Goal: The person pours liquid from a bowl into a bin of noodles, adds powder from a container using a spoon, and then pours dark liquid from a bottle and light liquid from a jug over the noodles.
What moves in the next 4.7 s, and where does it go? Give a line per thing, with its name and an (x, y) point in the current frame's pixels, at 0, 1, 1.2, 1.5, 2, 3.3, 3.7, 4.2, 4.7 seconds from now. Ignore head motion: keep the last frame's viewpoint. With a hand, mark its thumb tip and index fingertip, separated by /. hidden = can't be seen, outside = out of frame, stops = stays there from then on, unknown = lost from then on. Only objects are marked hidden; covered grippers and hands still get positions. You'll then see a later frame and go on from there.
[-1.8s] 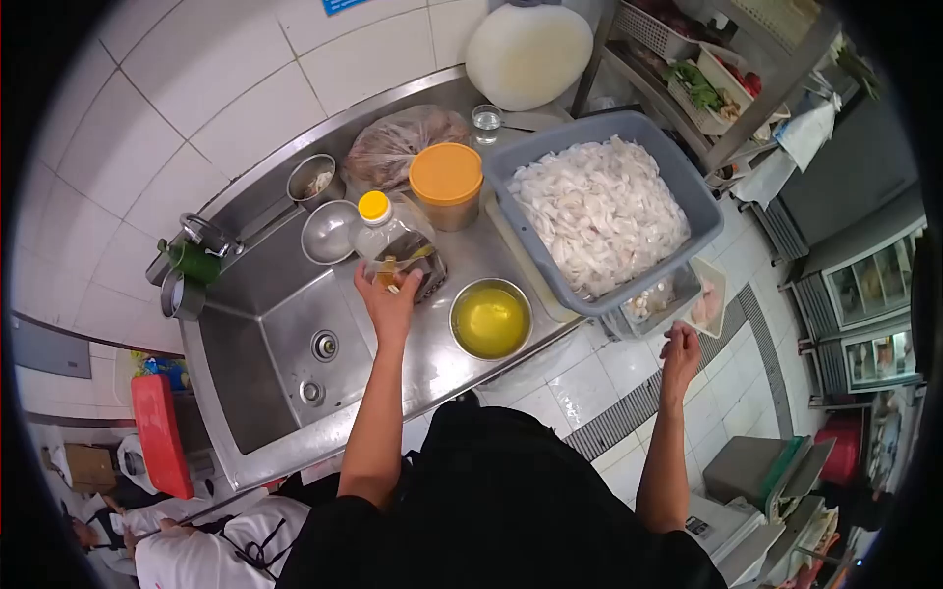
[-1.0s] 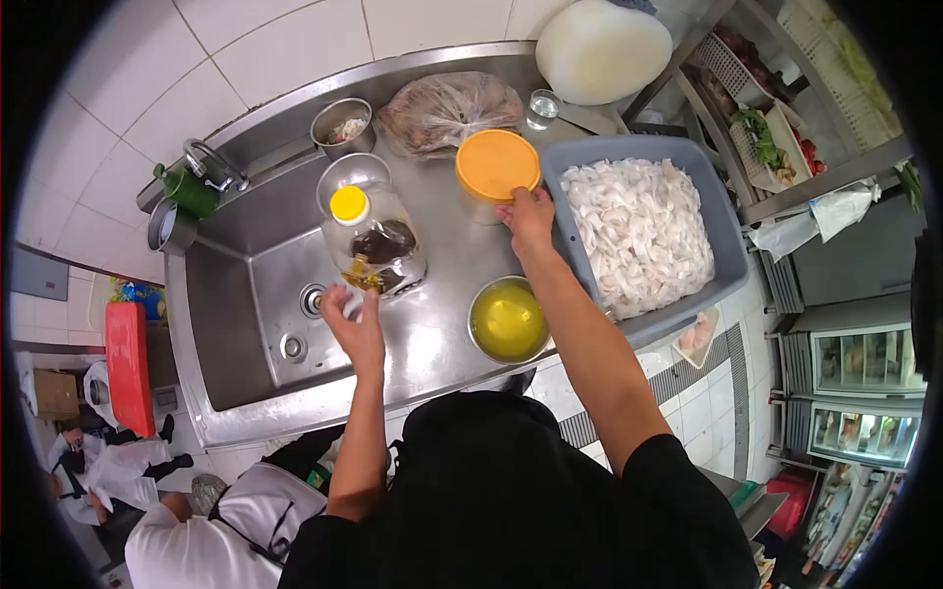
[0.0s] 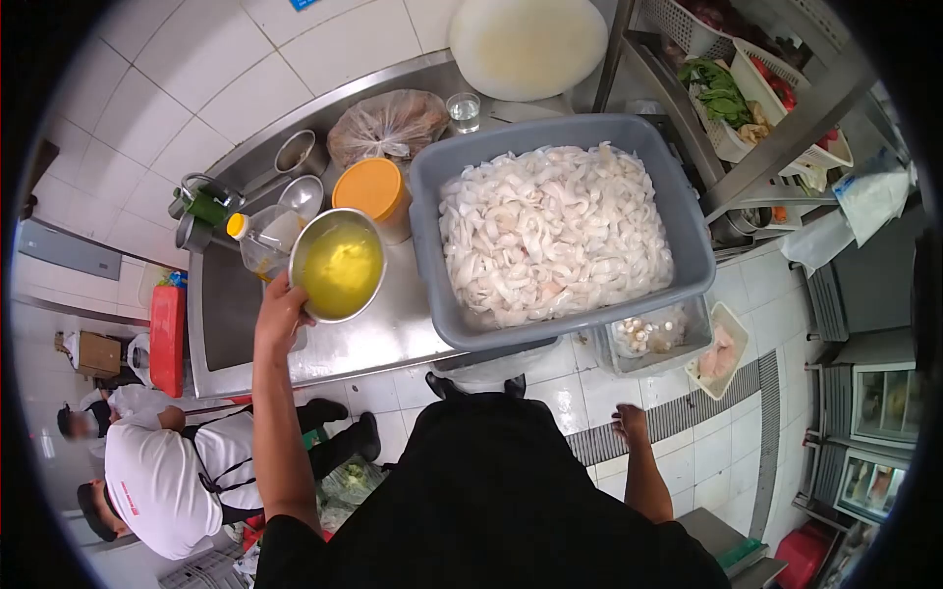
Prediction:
stainless steel bowl: (337, 265) (514, 8) outside outside (484, 183) (305, 196) stops
translucent orange powder container: (380, 209) (380, 209) (380, 209) (380, 209) (380, 209) (380, 209) (382, 229) (392, 316) (386, 309)
round orange lid: (367, 190) (367, 190) (367, 190) (367, 190) (367, 190) (367, 190) (373, 209) (383, 306) (374, 299)
left hand: (308, 289)/(315, 272) outside unknown
right hand: (619, 404)/(615, 405) (615, 432)/(610, 430) (616, 422)/(612, 421) (618, 408)/(614, 407) (620, 398)/(616, 397) (626, 330)/(624, 322) (478, 352)/(472, 345) (431, 376)/(445, 349) (383, 343)/(409, 279)

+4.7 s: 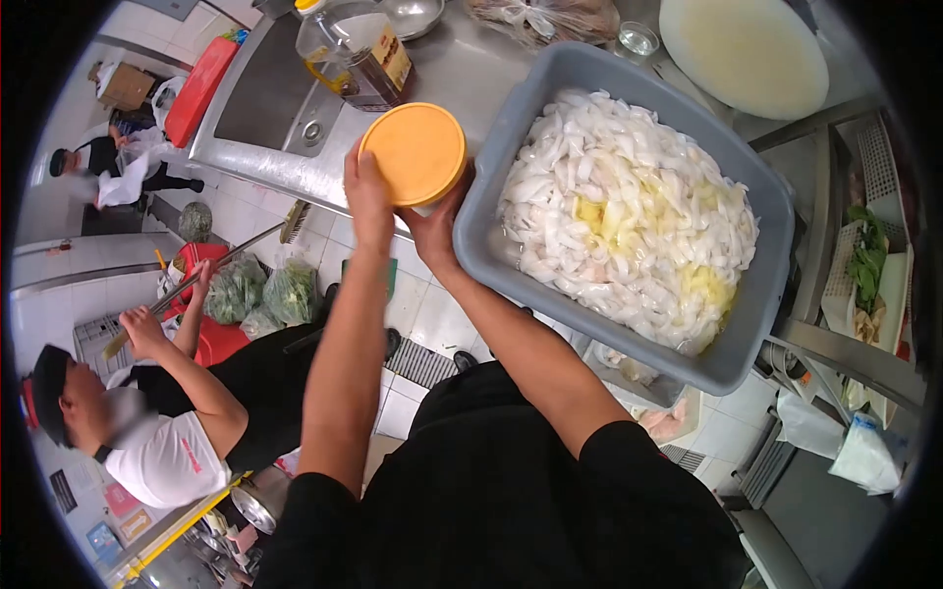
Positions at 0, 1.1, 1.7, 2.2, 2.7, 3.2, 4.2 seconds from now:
left hand: (366, 154)/(370, 139) (370, 356)/(372, 357) (362, 329)/(365, 329) (363, 322)/(367, 326) (362, 333)/(367, 332) (374, 326)/(376, 328) (384, 325)/(386, 325)
right hand: (391, 205)/(464, 157) (531, 241)/(532, 232) (550, 200)/(555, 180) (553, 171)/(560, 133) (587, 113)/(580, 90) (726, 231)/(733, 216) (750, 214)/(753, 202)

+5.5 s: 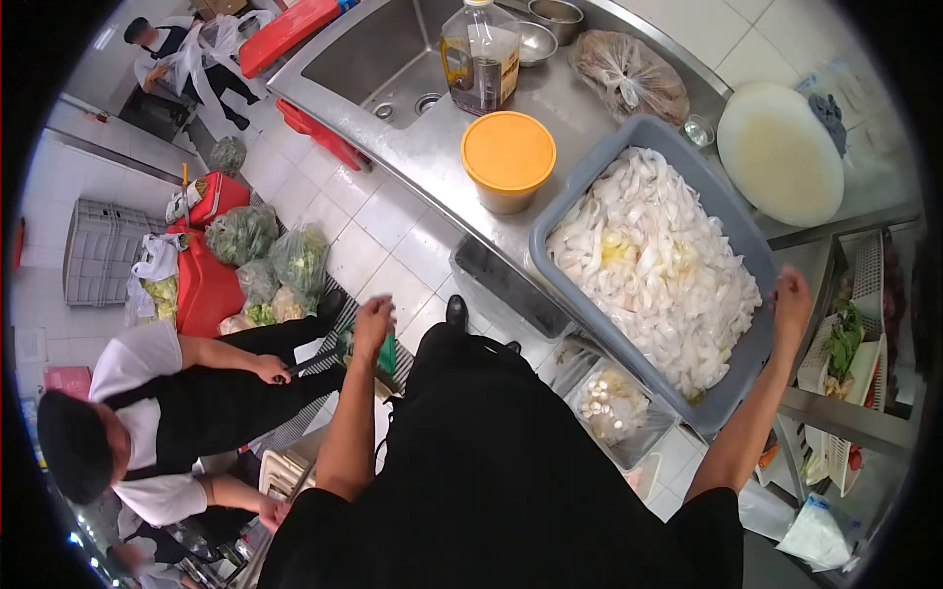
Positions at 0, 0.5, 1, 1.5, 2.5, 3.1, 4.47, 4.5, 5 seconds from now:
round orange lid: (508, 150) (508, 150) (512, 157) (510, 150) (449, 128) stops
metal spoon: hidden hidden hidden hidden (520, 136) (492, 124) (513, 143) (508, 145) (507, 162)
left hand: (390, 302)/(392, 296) (481, 111)/(486, 107) (490, 115)/(495, 114) (489, 116)/(495, 121) (411, 140)/(425, 133) (445, 117)/(457, 116) (462, 120)/(468, 130) (464, 121)/(469, 131) (472, 135)/(461, 139)
right hand: (779, 278)/(783, 270) (665, 169)/(664, 169) (557, 171)/(562, 170) (490, 181)/(528, 168) (529, 148)/(532, 162) (521, 128)/(516, 135) (516, 153)/(525, 159) (516, 156)/(525, 162) (504, 181)/(512, 184)

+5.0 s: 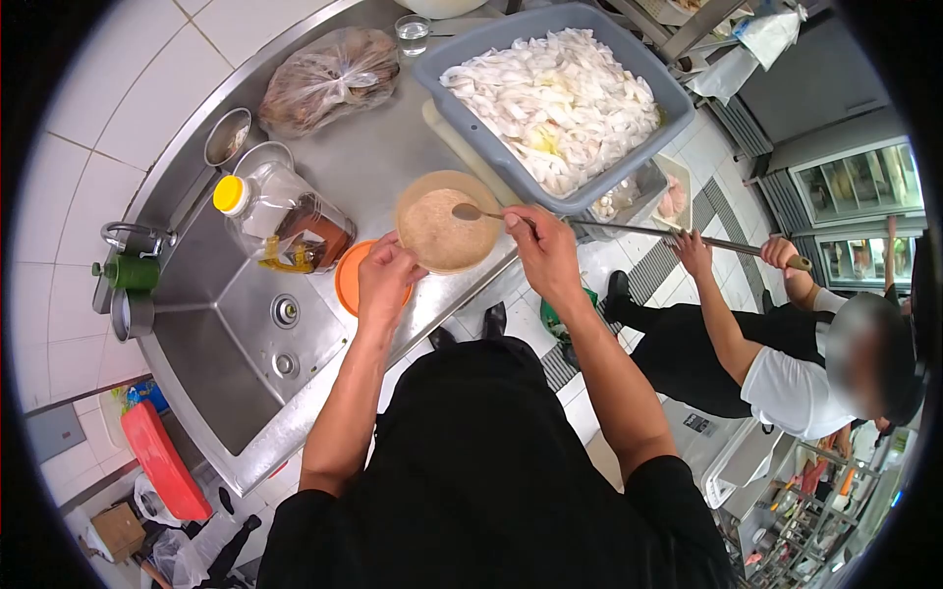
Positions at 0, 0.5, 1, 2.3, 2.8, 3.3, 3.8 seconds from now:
metal spoon: (480, 214) (488, 224) (486, 241) (475, 211) (476, 229) (609, 131) (476, 214)
left hand: (410, 251)/(414, 263) (431, 252)/(429, 265) (434, 251)/(434, 265) (424, 251)/(423, 262) (421, 251)/(425, 260) (401, 256)/(412, 259) (413, 259)/(420, 261)
right hand: (513, 220)/(509, 213) (515, 231)/(512, 225) (528, 226)/(517, 229) (497, 219)/(495, 213) (518, 215)/(508, 218) (651, 141)/(638, 136) (499, 224)/(493, 217)

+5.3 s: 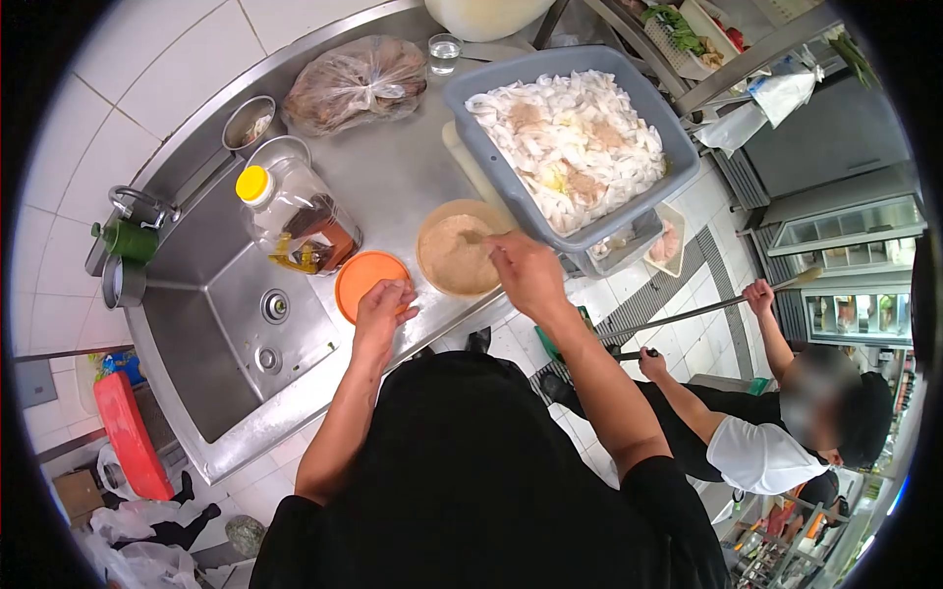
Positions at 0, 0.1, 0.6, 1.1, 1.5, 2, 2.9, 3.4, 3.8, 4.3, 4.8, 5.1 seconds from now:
metal spoon: (477, 239) (462, 266) (505, 226) (656, 105) (480, 224) (488, 245) (502, 232) (489, 248) (660, 118) (471, 252) (502, 234) (590, 90)
right hand: (495, 252)/(491, 243) (484, 265)/(478, 259) (554, 219)/(542, 216) (695, 120)/(685, 117) (505, 236)/(503, 229) (528, 232)/(517, 233) (527, 242)/(521, 235) (528, 235)/(516, 236) (689, 128)/(685, 126) (487, 254)/(485, 246) (546, 220)/(534, 222) (641, 96)/(628, 97)

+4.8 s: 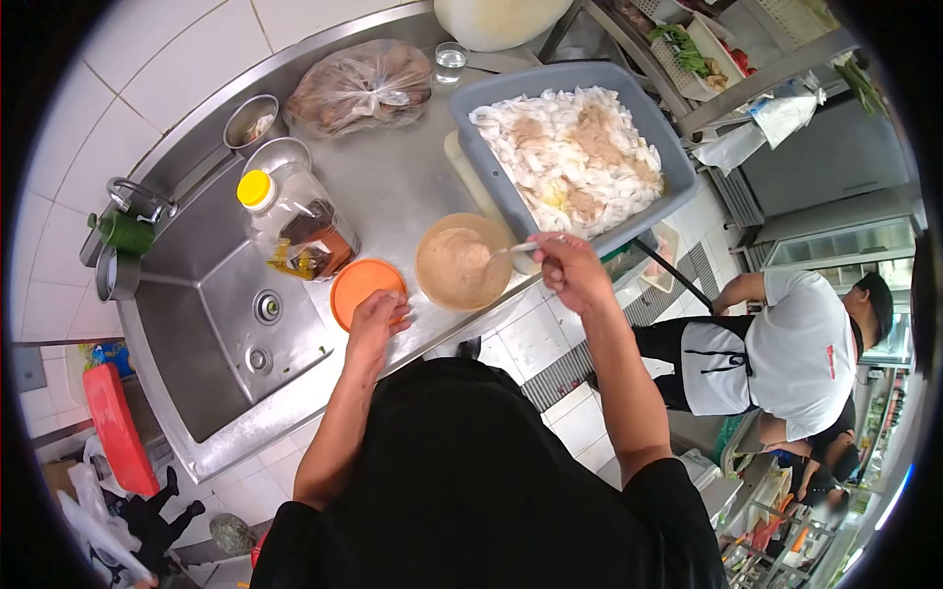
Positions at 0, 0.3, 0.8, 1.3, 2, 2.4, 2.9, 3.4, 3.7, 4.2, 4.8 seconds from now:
metal spoon: (501, 250) (597, 111) (483, 235) (482, 266) (530, 191) (469, 277) (539, 184) (523, 207) (466, 274) (503, 250) (668, 170)
left hand: (394, 292)/(403, 299) (393, 294)/(403, 302) (394, 291)/(405, 297) (391, 293)/(402, 299) (391, 296)/(401, 303) (392, 295)/(404, 301) (391, 295)/(401, 300) (390, 296)/(401, 302) (395, 293)/(405, 300) (387, 295)/(397, 301) (340, 304)/(338, 305)
right hand: (546, 238)/(534, 240) (647, 119)/(633, 120) (509, 244)/(503, 237) (522, 252)/(511, 253) (593, 195)/(577, 189) (486, 267)/(480, 265) (596, 183)/(582, 180) (577, 207)/(561, 201) (486, 277)/(479, 271) (545, 235)/(533, 237) (716, 189)/(702, 184)

